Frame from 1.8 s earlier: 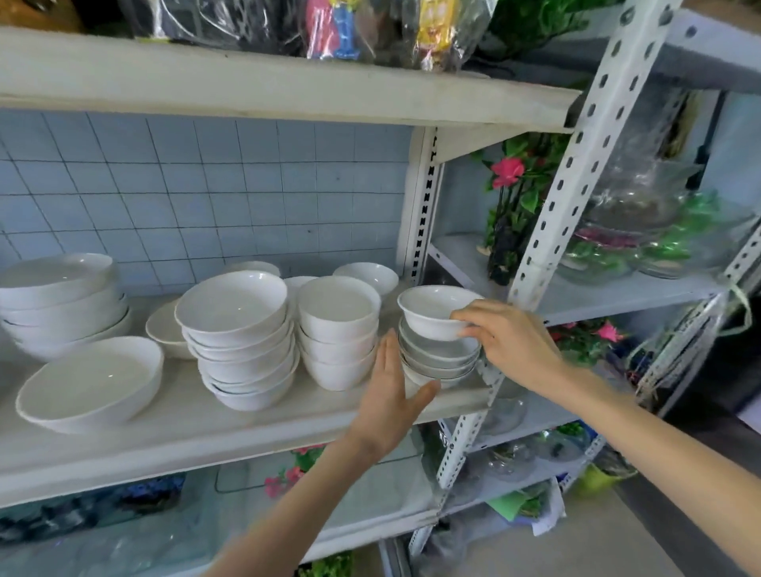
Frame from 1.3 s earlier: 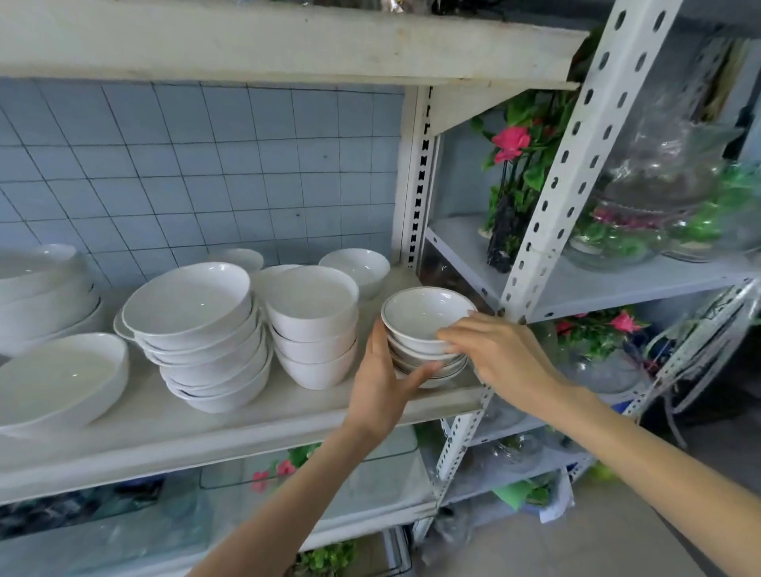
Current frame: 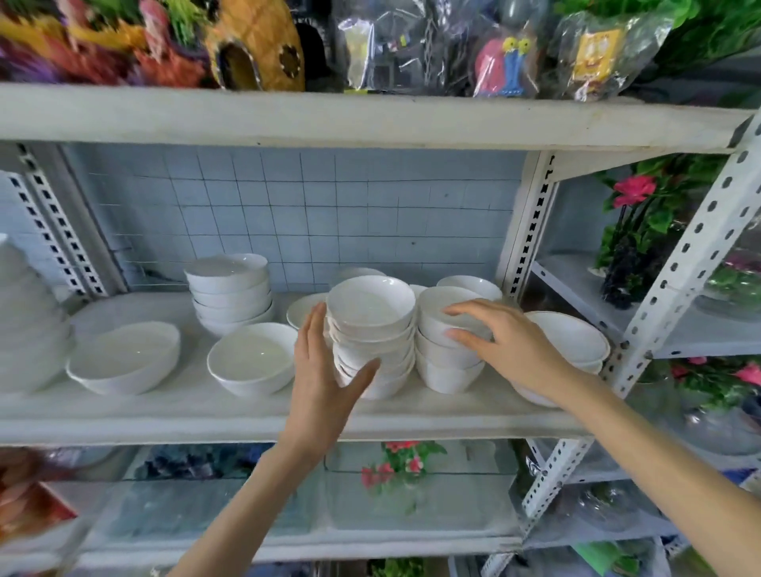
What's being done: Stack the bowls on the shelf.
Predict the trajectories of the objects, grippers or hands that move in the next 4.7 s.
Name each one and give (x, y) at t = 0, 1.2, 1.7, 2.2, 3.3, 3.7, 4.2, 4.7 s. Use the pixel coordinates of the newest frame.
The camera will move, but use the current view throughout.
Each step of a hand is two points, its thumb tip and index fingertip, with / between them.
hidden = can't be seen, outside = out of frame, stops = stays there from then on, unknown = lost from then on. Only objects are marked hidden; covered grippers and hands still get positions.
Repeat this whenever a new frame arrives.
small white bowl: (359, 274) (361, 290) (359, 290) (354, 268) (358, 243) (378, 279) (383, 288) (378, 286)
left hand: (376, 360)/(326, 302) (356, 292)/(331, 282) (353, 299)/(340, 284) (361, 279)/(333, 262) (338, 258)/(318, 226) (352, 308)/(338, 257) (360, 321)/(351, 273) (358, 323)/(351, 274)
right hand: (447, 328)/(441, 307) (381, 299)/(365, 282) (375, 297)/(363, 273) (369, 274)/(368, 259) (362, 245)/(366, 221) (371, 302)/(385, 257) (390, 314)/(395, 268) (382, 311)/(391, 267)

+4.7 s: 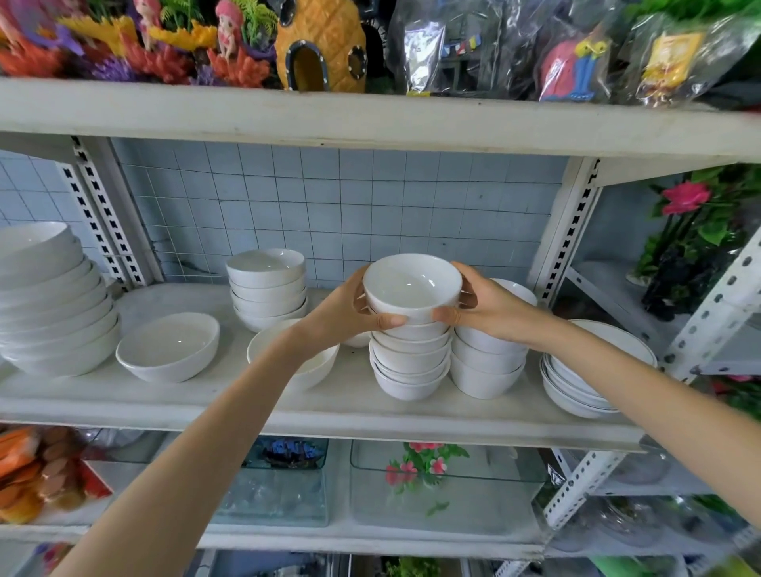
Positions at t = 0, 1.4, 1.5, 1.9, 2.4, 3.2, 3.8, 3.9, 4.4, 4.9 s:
small white bowl: (413, 287) (414, 286) (413, 286) (413, 287) (431, 245) (386, 232) (272, 230) (267, 233) (261, 251) (259, 250)
left hand: (397, 324)/(391, 274) (383, 259)/(389, 268) (378, 254)/(389, 268) (393, 295)/(388, 281) (412, 226)/(397, 225) (366, 233)/(357, 214) (257, 237)/(250, 214) (255, 243)/(249, 224) (250, 270)/(241, 248) (233, 237)/(258, 258)
right hand: (426, 313)/(431, 268) (440, 290)/(437, 267) (442, 285)/(441, 263) (434, 298)/(432, 286) (466, 233)/(451, 229) (415, 234)/(408, 219) (294, 236)/(290, 225) (289, 241)/(288, 228) (272, 264)/(285, 249) (269, 261)/(278, 244)

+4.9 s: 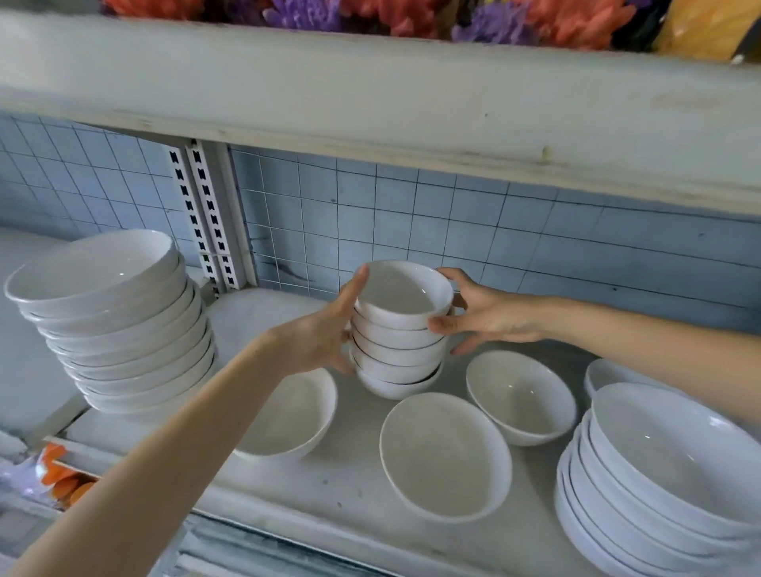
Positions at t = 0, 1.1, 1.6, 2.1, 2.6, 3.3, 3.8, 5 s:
small white bowl: (402, 294) (397, 277) stops
cream bowl: (521, 396) (521, 396) (521, 396) (519, 396) (542, 316) (510, 403) outside (62, 504)
left hand: (370, 271)/(386, 293) (386, 284)/(371, 263) (400, 302)/(356, 240) (490, 395)/(468, 342) (523, 337)/(499, 291) (485, 360)/(482, 313) (388, 412)/(381, 324) (228, 412)/(241, 358)
right hand: (438, 333)/(419, 282) (425, 294)/(417, 267) (504, 353)/(492, 329) (537, 372)/(522, 367) (562, 319)/(536, 313) (643, 406)/(542, 339) (500, 458)/(438, 377) (232, 440)/(305, 364)

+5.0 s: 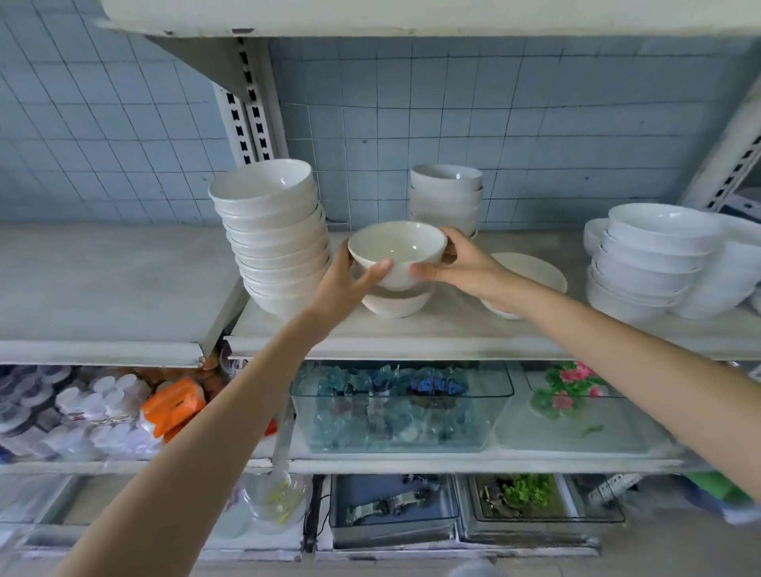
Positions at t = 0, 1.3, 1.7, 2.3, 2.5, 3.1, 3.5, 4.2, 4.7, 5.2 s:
cream bowl: (397, 252) (423, 245) stops
cream bowl: (529, 277) (529, 277) (517, 281) (521, 243) (477, 218) (399, 247) (395, 256) stops
left hand: (392, 261)/(369, 242) (512, 305)/(475, 261) (520, 302)/(490, 268) (510, 235)/(501, 236) (478, 217)/(445, 202) (405, 273)/(366, 235) (408, 279)/(363, 244) (401, 285)/(356, 232) (450, 287)/(414, 259) (566, 259)/(517, 218)
right hand: (407, 271)/(418, 236) (527, 285)/(559, 240) (528, 307)/(540, 272) (554, 212)/(535, 226) (507, 212)/(498, 200) (412, 263)/(421, 222) (406, 280)/(415, 235) (433, 271)/(453, 230) (605, 306)/(626, 282) outside

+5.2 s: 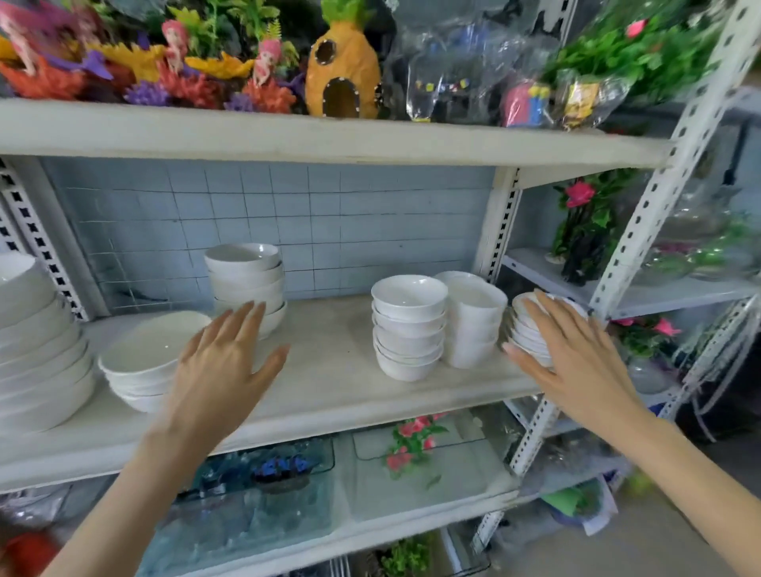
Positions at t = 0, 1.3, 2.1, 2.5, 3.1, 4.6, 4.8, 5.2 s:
cream bowl: (405, 299) (405, 299) (407, 290) (389, 241) (365, 226) (138, 319) (153, 327) (154, 333)
right hand: (512, 345)/(524, 297) (449, 289)/(428, 278) (429, 301)/(404, 256) (415, 260)/(391, 214) (407, 212)/(377, 200) (134, 328)/(163, 288) (153, 346)/(179, 297) (157, 354)/(180, 306)

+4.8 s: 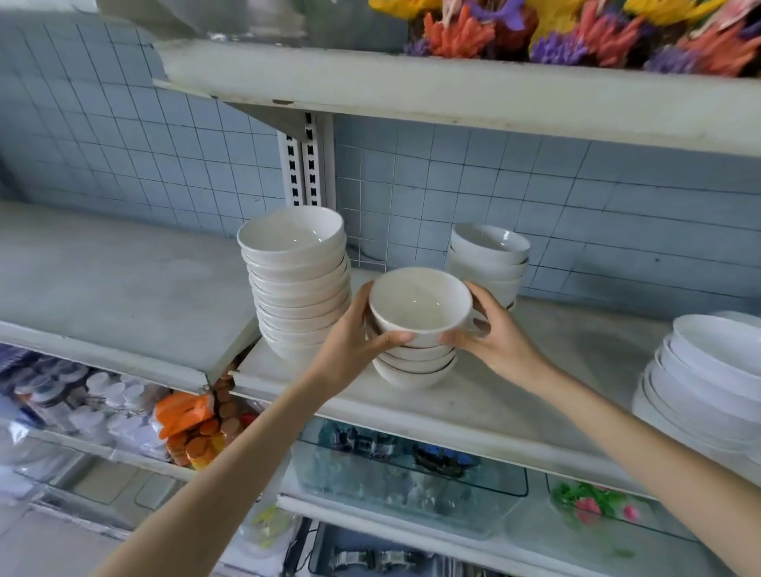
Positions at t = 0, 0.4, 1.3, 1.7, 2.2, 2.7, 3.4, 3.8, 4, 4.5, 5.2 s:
cream bowl: (420, 306) (418, 311) (440, 318) stops
left hand: (415, 336)/(389, 289) (418, 343)/(387, 299) (411, 350)/(381, 301) (522, 373)/(472, 308) (693, 356)/(636, 299) (708, 261)/(682, 226) (704, 340)/(692, 301) (743, 353)/(702, 330) (749, 360)/(728, 336) outside outside/(758, 250)
right hand: (435, 333)/(447, 280) (433, 341)/(442, 289) (591, 381)/(629, 327) outside outside outside outside/(759, 346) outside/(754, 333) outside outside outside

